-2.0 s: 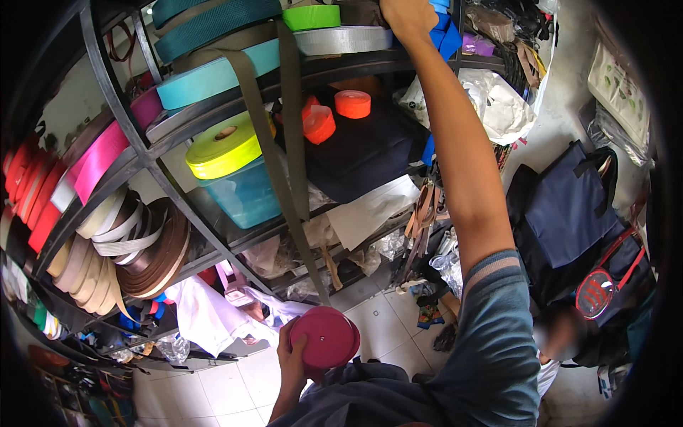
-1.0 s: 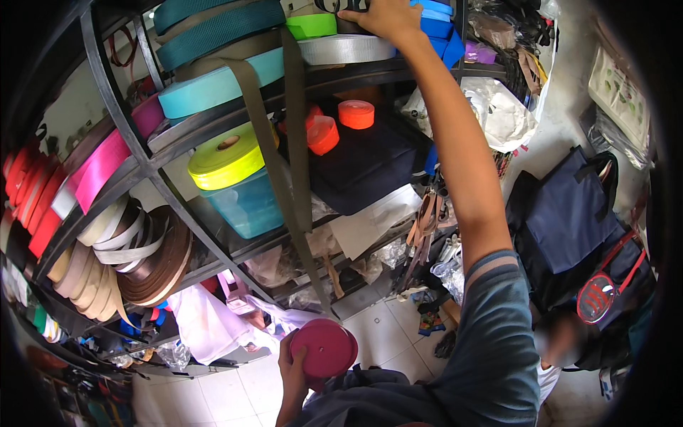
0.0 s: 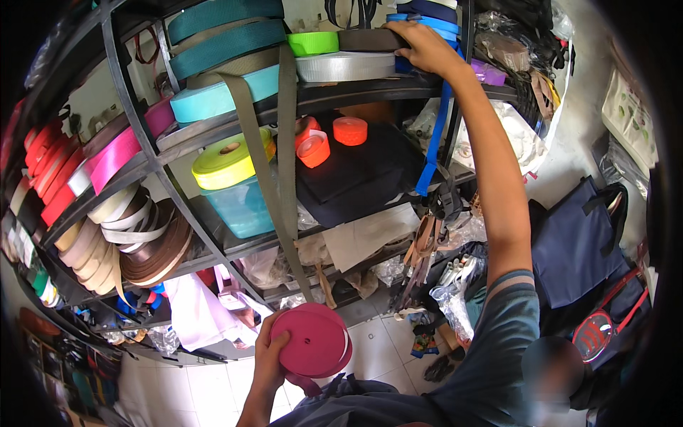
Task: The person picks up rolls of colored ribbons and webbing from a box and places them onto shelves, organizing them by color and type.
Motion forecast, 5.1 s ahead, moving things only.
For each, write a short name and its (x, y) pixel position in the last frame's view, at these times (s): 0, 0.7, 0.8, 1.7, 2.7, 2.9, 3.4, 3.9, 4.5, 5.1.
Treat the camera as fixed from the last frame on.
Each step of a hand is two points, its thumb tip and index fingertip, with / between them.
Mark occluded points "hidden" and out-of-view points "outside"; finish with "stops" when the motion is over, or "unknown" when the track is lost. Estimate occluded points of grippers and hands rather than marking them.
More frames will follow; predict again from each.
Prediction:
pink satin ribbon roll: (309, 342) (314, 240) (341, 234) (328, 244) (339, 309) (317, 296) (341, 322) (364, 316) (378, 320) (376, 290)
dark brown webbing roll: (371, 41) (385, 41) stops
left hand: (287, 332)/(286, 312) (266, 235)/(273, 210) (290, 228)/(295, 205) (304, 250)/(287, 215) (310, 292)/(315, 282) (286, 284)/(298, 275) (318, 316)/(314, 289) (340, 313)/(327, 286) (366, 296)/(364, 291) (332, 251)/(340, 257)
right hand: (398, 49)/(384, 26) (412, 277)/(394, 202) (374, 325)/(362, 253) (388, 299)/(382, 292) (377, 299)/(371, 282) (384, 326)/(382, 308) (390, 295)/(400, 270) (377, 313)/(383, 283) (382, 315)/(394, 281) (373, 317)/(405, 265)

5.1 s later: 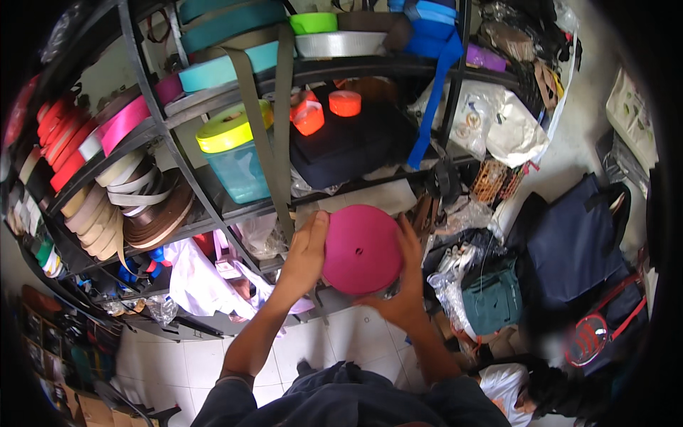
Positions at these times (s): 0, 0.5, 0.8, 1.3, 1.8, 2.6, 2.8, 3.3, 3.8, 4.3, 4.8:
pink satin ribbon roll: (361, 251) (380, 67) outside (315, 3) (302, 7) hidden hidden hidden hidden hidden hidden
left hand: (322, 213)/(332, 223) (327, 52)/(323, 45) outside (266, 87)/(297, 73) (209, 275)/(224, 234) (225, 410)/(195, 393) (184, 420)/(158, 416) outside outside outside outside
right hand: (358, 282)/(392, 230) (367, 111)/(409, 57) outside (304, 6)/outside (350, 105)/(353, 85) (164, 365)/(164, 368) (153, 402)/(154, 404) (133, 422)/(135, 424) outside outside outside

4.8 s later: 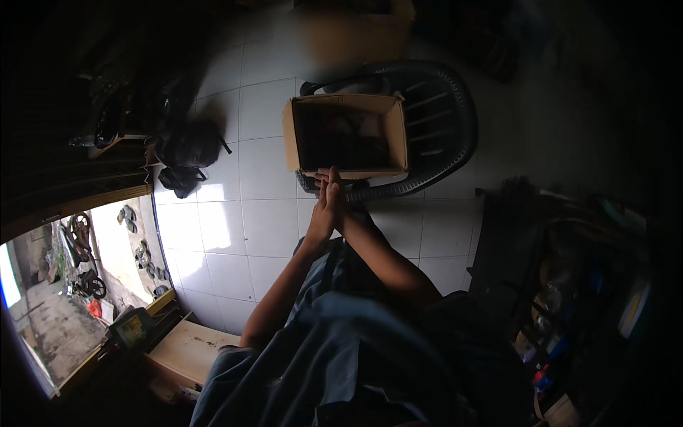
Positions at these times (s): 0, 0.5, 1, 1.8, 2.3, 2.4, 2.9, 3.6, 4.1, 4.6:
crimson pink ribbon roll: hidden hidden hidden (337, 133) (344, 135) (345, 140) (349, 145) (325, 142) (318, 160) (308, 169)
left hand: (335, 188)/(329, 177) (327, 143)/(334, 149) (320, 138)/(317, 139) (328, 141)/(327, 131) (335, 124)/(338, 112) (335, 121)/(338, 113) (337, 125)/(338, 129) (320, 134)/(316, 132) (313, 156)/(309, 153) (299, 165)/(298, 156)
right hand: (329, 173)/(319, 173) (336, 143)/(335, 146) (344, 138)/(346, 137) (347, 134)/(359, 126) (345, 140)/(355, 130) (348, 141)/(356, 132) (368, 137)/(367, 133) (359, 145)/(355, 147) (371, 160)/(375, 150) (366, 155)/(378, 147)

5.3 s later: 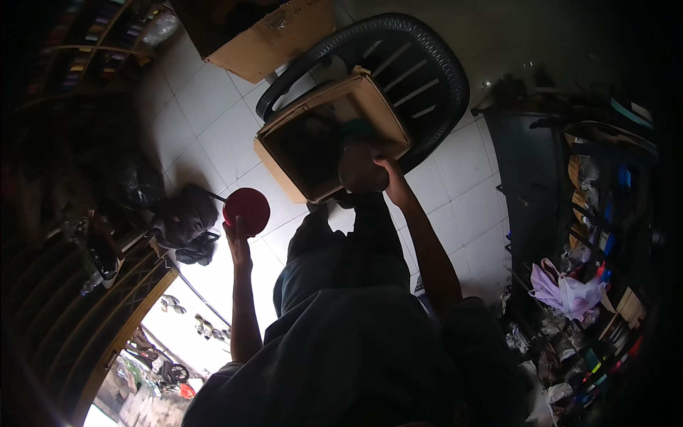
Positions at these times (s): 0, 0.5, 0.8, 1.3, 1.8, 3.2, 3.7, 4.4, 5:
crimson pink ribbon roll: (246, 211) (320, 220) (358, 251) (418, 310) (462, 332) (542, 315) (535, 329) (526, 334) (529, 328)
brown ribbon roll: (363, 169) (361, 235) (376, 275) (416, 329) (448, 349) (529, 330) (524, 342) (528, 338) (543, 321)
left hand: (237, 220)/(235, 215) (309, 222)/(316, 202) (354, 256)/(357, 238) (411, 324)/(413, 307) (451, 343)/(459, 328) (535, 328)/(537, 309) (536, 319)/(533, 316) (529, 340)/(533, 332) (547, 319)/(547, 311)
right hand: (375, 168)/(372, 157) (382, 229)/(361, 214) (400, 277)/(385, 259) (431, 333)/(430, 317) (452, 361)/(462, 349) (527, 338)/(522, 329) (523, 353)/(521, 340) (529, 344)/(531, 337) (526, 345)/(525, 338)

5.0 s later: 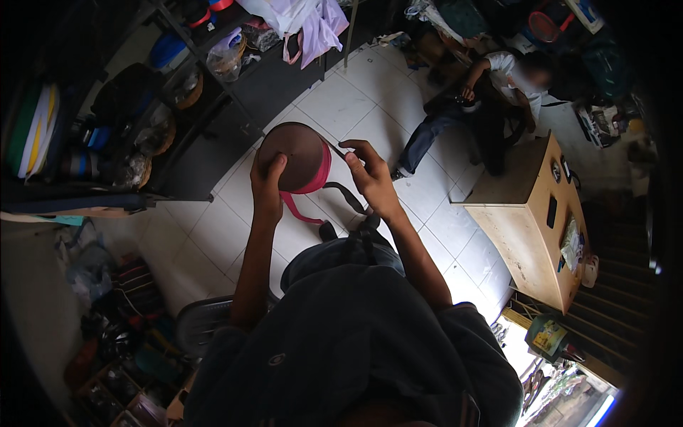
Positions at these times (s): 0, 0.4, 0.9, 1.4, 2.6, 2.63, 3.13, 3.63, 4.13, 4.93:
crimson pink ribbon roll: (318, 171) (320, 154) (325, 152) (362, 220) (423, 159) (423, 159) (406, 144) (365, 103) (336, 80) (298, 45)
brown ribbon roll: (291, 156) (287, 153) (290, 150) (349, 189) (412, 135) (412, 135) (384, 126) (346, 86) (315, 77) (278, 56)
left hand: (282, 156)/(280, 144) (275, 156)/(274, 146) (278, 155)/(287, 141) (339, 186)/(333, 184) (374, 154)/(370, 151) (372, 148)/(370, 145) (363, 99)/(361, 97) (343, 74)/(341, 63) (316, 70)/(316, 58) (269, 48)/(262, 49)
right hand: (349, 154)/(344, 151) (330, 171)/(329, 150) (341, 176)/(344, 161) (355, 191)/(355, 174) (418, 135)/(400, 126) (418, 135)/(399, 126) (393, 126)/(373, 117) (352, 88)/(349, 74) (339, 55)/(342, 53) (306, 63)/(310, 50)

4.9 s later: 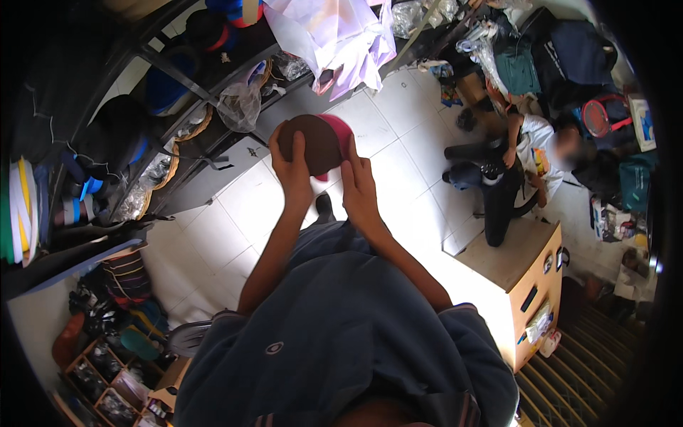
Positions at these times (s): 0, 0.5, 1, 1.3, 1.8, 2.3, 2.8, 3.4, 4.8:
crimson pink ribbon roll: (337, 135) (361, 133) (373, 129) (377, 138) (382, 180) (375, 181) (384, 186) (379, 187) (483, 145)
brown ribbon roll: (308, 144) (324, 141) (337, 136) (342, 143) (361, 159) (381, 150) (380, 155) (371, 156) (473, 121)
left hand: (299, 134)/(289, 123) (310, 128)/(304, 117) (324, 125)/(312, 114) (330, 127)/(321, 117) (361, 146)/(358, 129) (374, 197)/(359, 176) (353, 177)/(352, 168) (356, 161)/(345, 140) (452, 103)/(451, 106)
right hand: (342, 165)/(349, 140) (343, 172)/(364, 156) (361, 173)/(362, 167) (374, 173)/(388, 156) (372, 156)/(377, 138) (393, 150)/(395, 141) (395, 153)/(392, 142) (382, 159)/(390, 132) (480, 123)/(471, 100)

